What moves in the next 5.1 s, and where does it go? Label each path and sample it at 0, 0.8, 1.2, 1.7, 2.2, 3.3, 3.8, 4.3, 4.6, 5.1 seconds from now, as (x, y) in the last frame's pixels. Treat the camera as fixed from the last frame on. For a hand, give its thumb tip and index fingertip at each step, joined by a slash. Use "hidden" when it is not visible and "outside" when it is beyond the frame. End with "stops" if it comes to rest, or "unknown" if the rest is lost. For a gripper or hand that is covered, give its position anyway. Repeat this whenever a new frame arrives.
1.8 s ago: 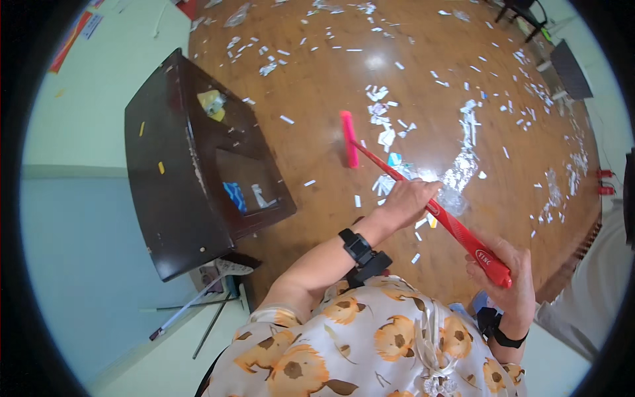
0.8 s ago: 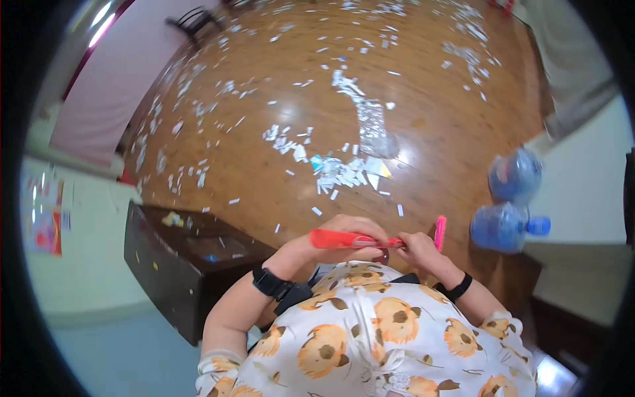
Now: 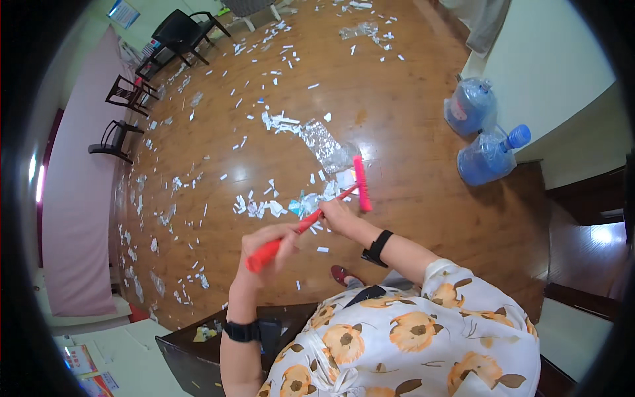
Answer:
red broom with pink bristles: (314, 216) (269, 247) (320, 234) (301, 184) (306, 175) (309, 256) (260, 181) (270, 247) (229, 231) (192, 264)
left hand: (291, 238)/(293, 233) (248, 284)/(247, 278) (286, 258)/(291, 249) (272, 176)/(276, 175) (283, 233)/(274, 216) (326, 250)/(322, 249) (278, 186)/(274, 183) (285, 246)/(284, 248) (248, 229)/(245, 230) (205, 259)/(200, 257)
right hand: (319, 216)/(323, 214) (281, 244)/(283, 239) (339, 233)/(340, 228) (317, 196)/(319, 191) (306, 177)/(302, 172) (294, 253)/(294, 252) (249, 161)/(242, 167) (249, 239)/(254, 242) (209, 225)/(211, 228) (175, 259)/(178, 259)

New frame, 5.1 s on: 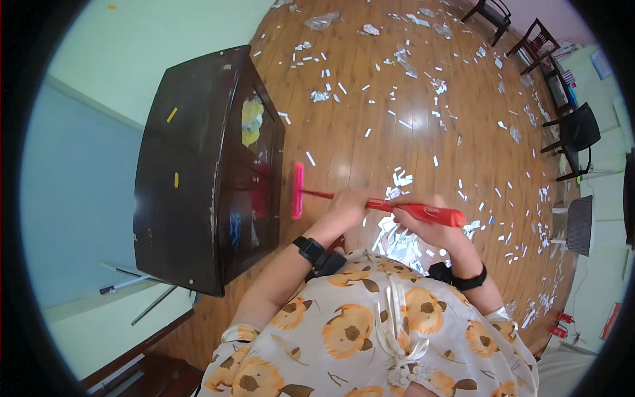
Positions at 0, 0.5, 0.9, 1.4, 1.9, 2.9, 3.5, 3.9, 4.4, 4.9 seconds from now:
red broom with pink bristles: (375, 204) (378, 146) (386, 103) (362, 44) (277, 44) (355, 52) (395, 62) (417, 47) (337, 27) (268, 31)
small clear plastic scrap: hidden hidden (252, 110) (252, 110) (252, 110) (314, 86) (395, 77) stops
left hand: (372, 206)/(376, 195) (375, 156)/(374, 150) (379, 123)/(379, 120) (354, 60)/(355, 60) (273, 57)/(273, 60) (349, 71)/(347, 71) (385, 86)/(382, 84) (408, 69)/(409, 68) (328, 44)/(328, 44) (268, 47)/(268, 49)
right hand: (397, 215)/(393, 208) (397, 145)/(391, 137) (408, 84)/(401, 81) (383, 30)/(379, 31) (293, 26)/(291, 29) (378, 34)/(373, 31) (427, 46)/(421, 42) (442, 32)/(436, 26) (362, 12)/(358, 10) (281, 11)/(279, 11)

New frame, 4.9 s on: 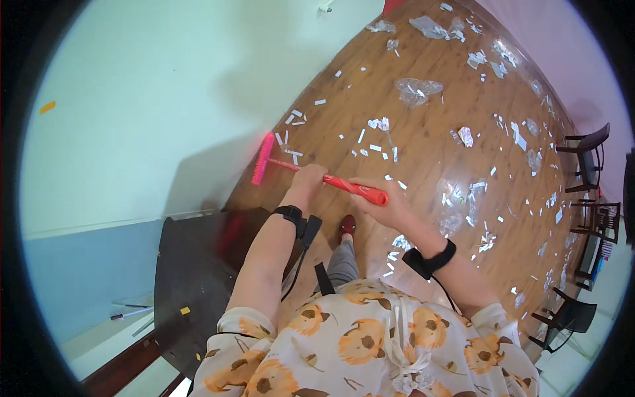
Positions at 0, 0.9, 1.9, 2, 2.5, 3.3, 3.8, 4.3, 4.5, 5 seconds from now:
red broom with pink bristles: (328, 180) (386, 165) (462, 293) (464, 300) (403, 258) (411, 167) (461, 129) (403, 118) (370, 114) (386, 78)
left hand: (322, 180)/(322, 180) (376, 168)/(375, 168) (448, 277)/(447, 276) (451, 284)/(449, 283) (380, 245)/(382, 242) (391, 183)/(394, 179) (421, 146)/(424, 142) (378, 136)/(375, 133) (361, 136)/(356, 135) (382, 99)/(380, 97)
right hand: (355, 199)/(354, 184) (420, 187)/(420, 174) (482, 334)/(488, 322) (483, 344)/(489, 332) (445, 313)/(448, 291) (444, 171)/(443, 173) (511, 144)/(511, 144) (454, 103)/(442, 101) (415, 92)/(406, 94) (429, 64)/(424, 61)

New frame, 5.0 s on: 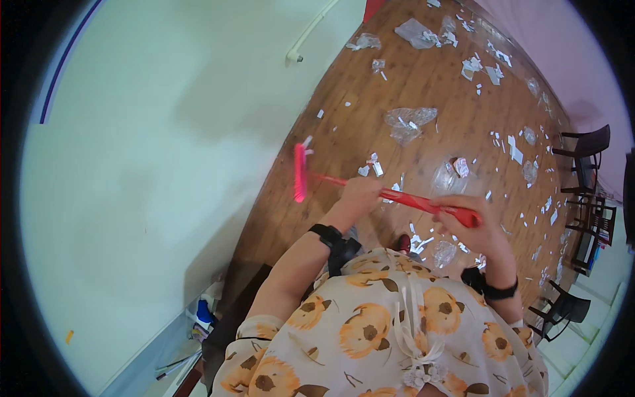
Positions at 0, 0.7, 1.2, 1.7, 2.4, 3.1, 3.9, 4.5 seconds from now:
red broom with pink bristles: (385, 194) (421, 211) (484, 249) (406, 204) (454, 121) (450, 144) (446, 146) (450, 58)
left hand: (379, 196)/(377, 192) (406, 206)/(407, 201) (465, 237)/(467, 233) (383, 203)/(384, 195) (440, 137)/(444, 134) (436, 150)/(437, 149) (420, 150)/(427, 144) (431, 70)/(432, 69)
right hand: (440, 220)/(434, 207) (467, 246)/(464, 234) (514, 302)/(514, 290) (462, 240)/(455, 224) (500, 140)/(498, 128) (483, 169)/(482, 160) (482, 182)/(483, 165) (480, 59)/(477, 49)

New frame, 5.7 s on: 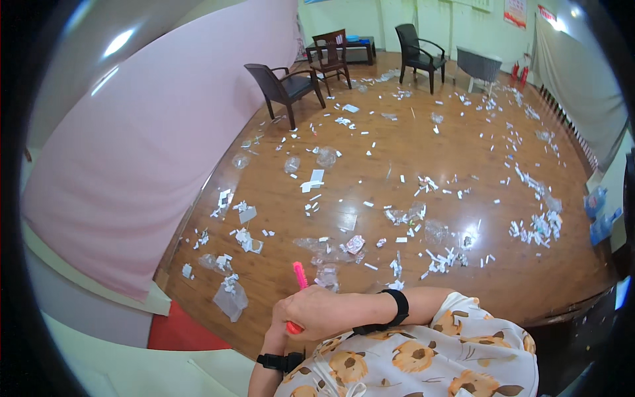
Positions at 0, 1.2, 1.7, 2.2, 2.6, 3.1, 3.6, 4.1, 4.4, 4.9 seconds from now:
red broom with pink bristles: (298, 303) (330, 343) (374, 264) (304, 323) (264, 338) (230, 314) (232, 293) (207, 288) (205, 277) (197, 223)
square translucent plastic bag: (230, 299) (230, 299) (230, 299) (230, 299) (230, 299) (230, 299) (236, 283) (243, 274) (243, 274) (243, 238)
small crumpled clear wrapper: (326, 276) (375, 263) (369, 266) (350, 268) (350, 268) hidden hidden hidden hidden hidden
right hand: (297, 330)/(299, 321) (330, 341)/(328, 338) (364, 308)/(361, 301) (330, 323)/(332, 319) (262, 335)/(261, 334) (220, 307)/(218, 305) (219, 290)/(217, 288) (199, 271)/(196, 271) (198, 261)/(198, 261) (185, 200)/(183, 200)

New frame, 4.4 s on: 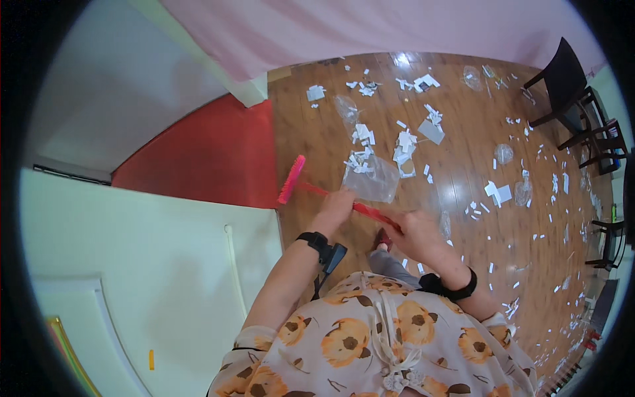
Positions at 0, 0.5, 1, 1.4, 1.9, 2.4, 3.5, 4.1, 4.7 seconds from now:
red broom with pink bristles: (358, 207) (438, 172) (345, 107) (334, 90) (360, 99) (381, 147) (343, 57) (367, 61) (398, 99)
square translucent plastic bag: (371, 179) (416, 172) (433, 169) stops
left hand: (351, 206)/(354, 197) (424, 187)/(426, 181) (345, 115)/(344, 115) (335, 101)/(336, 101) (364, 116)/(364, 119) (379, 165)/(381, 163) (342, 67)/(342, 67) (364, 80)/(366, 76) (398, 112)/(397, 112)
right hand: (388, 226)/(385, 216) (494, 184)/(487, 171) (367, 110)/(369, 111) (344, 87)/(344, 83) (375, 97)/(374, 86) (388, 167)/(396, 154) (344, 57)/(347, 57) (368, 56)/(376, 51) (383, 98)/(394, 92)

